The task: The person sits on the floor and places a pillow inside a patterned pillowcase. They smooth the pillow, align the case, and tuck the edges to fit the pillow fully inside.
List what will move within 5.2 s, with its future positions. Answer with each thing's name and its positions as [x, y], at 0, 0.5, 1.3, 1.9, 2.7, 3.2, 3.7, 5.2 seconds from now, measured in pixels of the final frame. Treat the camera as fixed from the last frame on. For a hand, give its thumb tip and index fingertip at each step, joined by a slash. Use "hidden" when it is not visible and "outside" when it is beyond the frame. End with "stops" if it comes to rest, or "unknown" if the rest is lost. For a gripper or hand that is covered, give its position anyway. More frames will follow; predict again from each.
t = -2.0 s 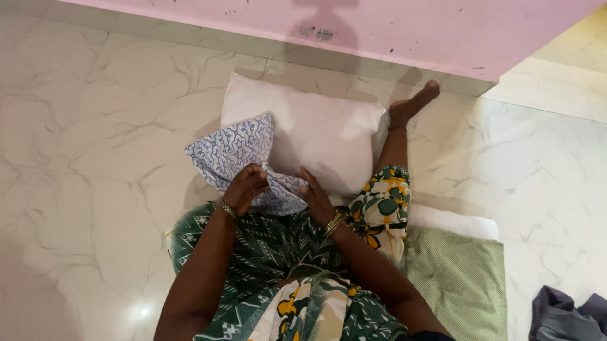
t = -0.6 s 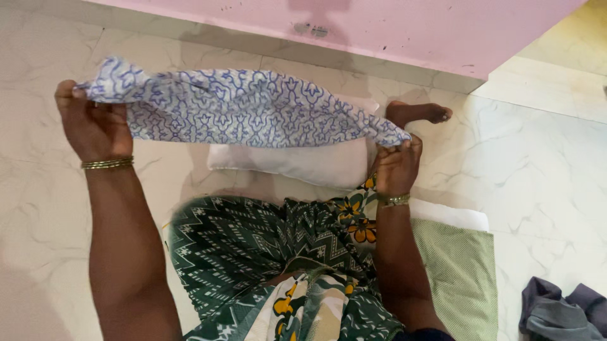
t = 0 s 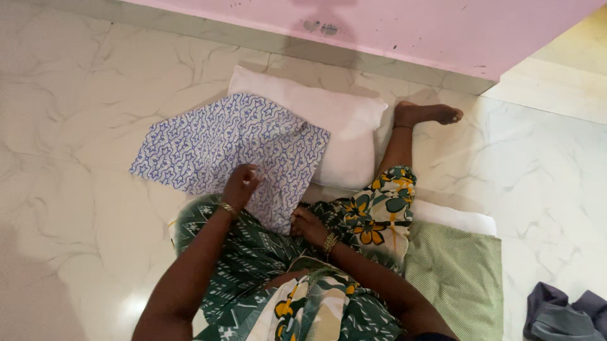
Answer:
blue and white patterned pillowcase: [239, 152] [237, 152] [277, 175] [280, 193] [276, 195] [269, 195] [292, 191] [272, 192]
left hand: [259, 179]/[254, 169] [253, 174]/[254, 177] [230, 187]/[225, 184] [249, 186]/[256, 170] [229, 173]/[244, 161] [199, 166]/[224, 156] [236, 187]/[247, 188] [221, 174]/[236, 166]
right hand: [293, 219]/[290, 219] [308, 213]/[306, 208] [349, 156]/[343, 148] [344, 184]/[336, 170] [331, 194]/[321, 184] [323, 200]/[314, 194] [354, 165]/[335, 164] [320, 209]/[317, 193]

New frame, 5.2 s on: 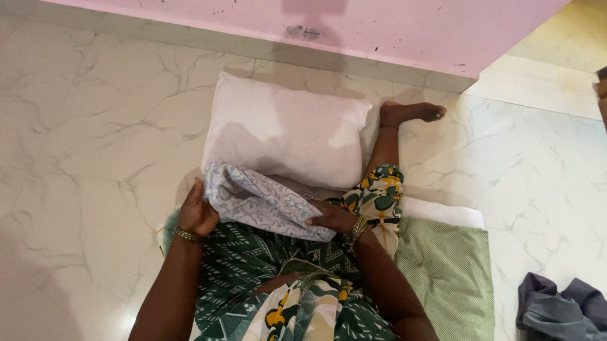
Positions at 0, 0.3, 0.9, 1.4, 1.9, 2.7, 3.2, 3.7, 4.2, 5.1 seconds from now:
blue and white patterned pillowcase: [264, 201] [292, 203] [257, 177] [140, 111] [158, 131] [156, 140] [167, 127] [175, 115] [192, 134] [173, 125]
white pillow: [285, 130] [285, 130] [285, 130] [285, 130] [290, 126] [261, 131] [258, 125] [243, 131] [260, 144] [256, 143]
left hand: [211, 186]/[226, 177] [244, 208]/[251, 203] [196, 185]/[207, 172] [97, 160]/[100, 152] [180, 151]/[172, 156] [202, 156]/[182, 151] [213, 161]/[215, 148] [194, 150]/[173, 139] [237, 162]/[239, 155] [188, 151]/[184, 151]
right hand: [312, 215]/[309, 200] [339, 185]/[347, 162] [319, 141]/[318, 130] [174, 55]/[170, 36] [246, 153]/[232, 141] [210, 146]/[195, 134] [217, 151]/[209, 140] [215, 133]/[204, 121] [228, 108]/[224, 98] [211, 176]/[203, 165]

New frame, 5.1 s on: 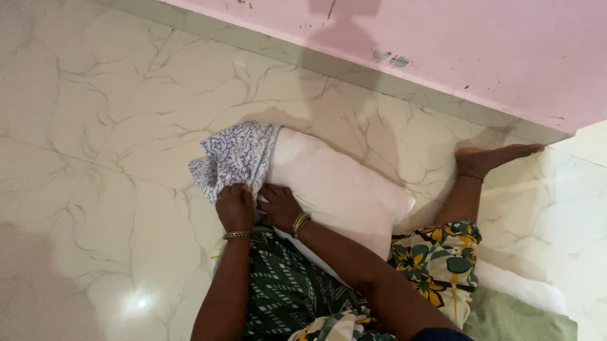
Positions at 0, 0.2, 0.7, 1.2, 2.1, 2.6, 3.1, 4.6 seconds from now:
blue and white patterned pillowcase: [237, 159] [255, 176] [247, 189] [274, 149] [292, 190] [296, 181] [282, 177] [281, 166]
white pillow: [322, 194] [331, 198] [332, 209] [365, 202] [362, 210] [358, 210] [342, 204] [345, 197]
left hand: [248, 189]/[243, 188] [301, 220]/[301, 214] [294, 219]/[291, 226] [300, 218]/[295, 201] [334, 241]/[329, 229] [286, 201]/[288, 192] [310, 214]/[297, 201] [292, 206]/[285, 202]
right hand: [264, 217]/[258, 204] [261, 219]/[259, 208] [320, 163]/[318, 156] [320, 160]/[328, 134] [296, 214]/[293, 201] [299, 201]/[297, 190] [283, 225]/[280, 218] [308, 222]/[307, 201]

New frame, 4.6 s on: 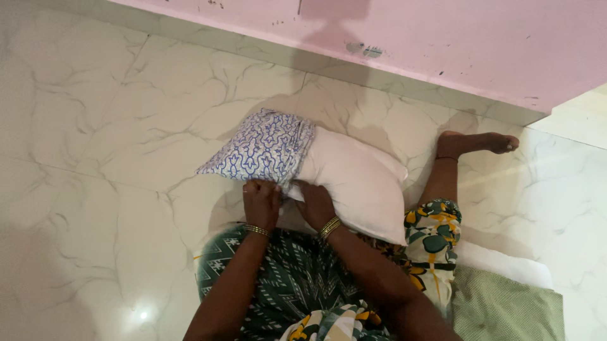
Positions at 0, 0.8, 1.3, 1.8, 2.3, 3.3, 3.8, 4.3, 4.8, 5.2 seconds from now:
blue and white patterned pillowcase: [266, 149] [245, 163] [258, 135] [279, 150] [297, 161] [260, 127] [254, 139] [243, 145] [235, 142] [220, 132]
white pillow: [327, 172] [306, 174] [309, 158] [317, 161] [338, 167] [324, 142] [314, 161] [301, 164] [288, 173] [272, 177]
left hand: [278, 187]/[271, 184] [295, 210]/[298, 198] [284, 196]/[277, 186] [322, 231]/[321, 227] [307, 220]/[312, 209] [310, 208]/[296, 189] [280, 190]/[279, 179] [249, 105]/[249, 97] [267, 100]/[247, 108] [249, 114]/[243, 109]
right hand: [295, 202]/[293, 181] [285, 209]/[281, 203] [283, 168]/[282, 161] [285, 157]/[284, 151] [376, 153]/[371, 153] [384, 181]/[389, 163] [371, 193]/[375, 177] [365, 196]/[371, 173] [342, 221]/[343, 211] [334, 225]/[330, 207]

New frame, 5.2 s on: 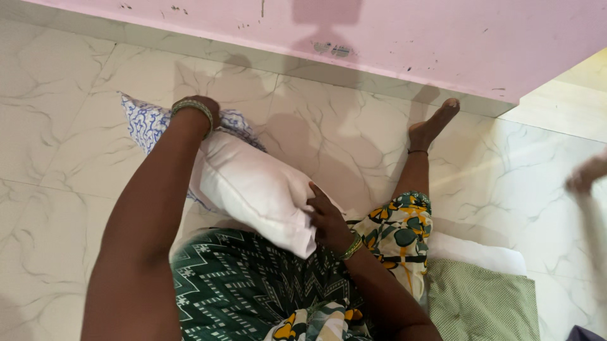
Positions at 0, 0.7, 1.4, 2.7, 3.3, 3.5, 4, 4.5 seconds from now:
blue and white patterned pillowcase: [190, 140] [209, 145] [221, 138] [246, 134] [250, 124] [246, 119] [248, 116] [224, 144]
white pillow: [242, 180] [264, 174] [265, 169] [274, 160] [275, 146] [268, 145] [269, 143] [246, 160]
left hand: [218, 120]/[213, 116] [280, 122]/[282, 113] [277, 151]/[264, 151] [258, 195]/[251, 196] [250, 186]/[249, 170] [255, 180]/[243, 166] [259, 185]/[249, 169] [275, 228]/[270, 225]
right hand: [308, 223]/[301, 205] [319, 192]/[328, 178] [320, 194]/[325, 184] [320, 215]/[338, 188] [317, 189]/[323, 165] [320, 187]/[327, 163] [317, 185]/[325, 165] [283, 213]/[279, 195]

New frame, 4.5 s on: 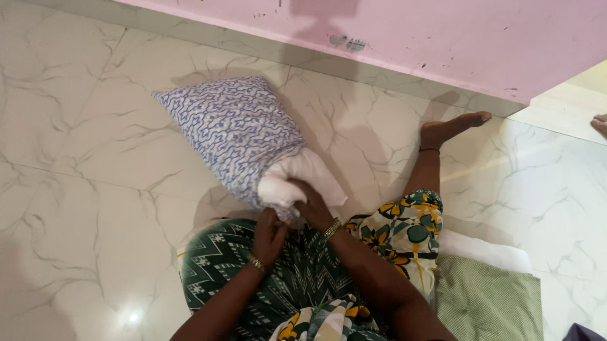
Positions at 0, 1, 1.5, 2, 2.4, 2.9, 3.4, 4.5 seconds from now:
blue and white patterned pillowcase: [235, 137] [218, 142] [196, 130] [243, 159] [279, 134] [289, 132] [287, 136] [273, 131]
white pillow: [256, 153] [245, 156] [221, 151] [241, 159] [279, 134] [291, 133] [287, 136] [273, 129]
left hand: [285, 223]/[280, 220] [289, 221]/[281, 206] [244, 189]/[240, 184] [363, 229]/[372, 224] [373, 197]/[384, 183] [308, 208]/[302, 191] [315, 223]/[316, 217] [290, 215]/[282, 200]
right hand: [292, 208]/[288, 190] [309, 188]/[315, 174] [303, 215]/[310, 198] [301, 213]/[305, 195] [339, 173]/[346, 162] [343, 180]/[348, 172] [322, 199]/[325, 186] [358, 191]/[355, 183]

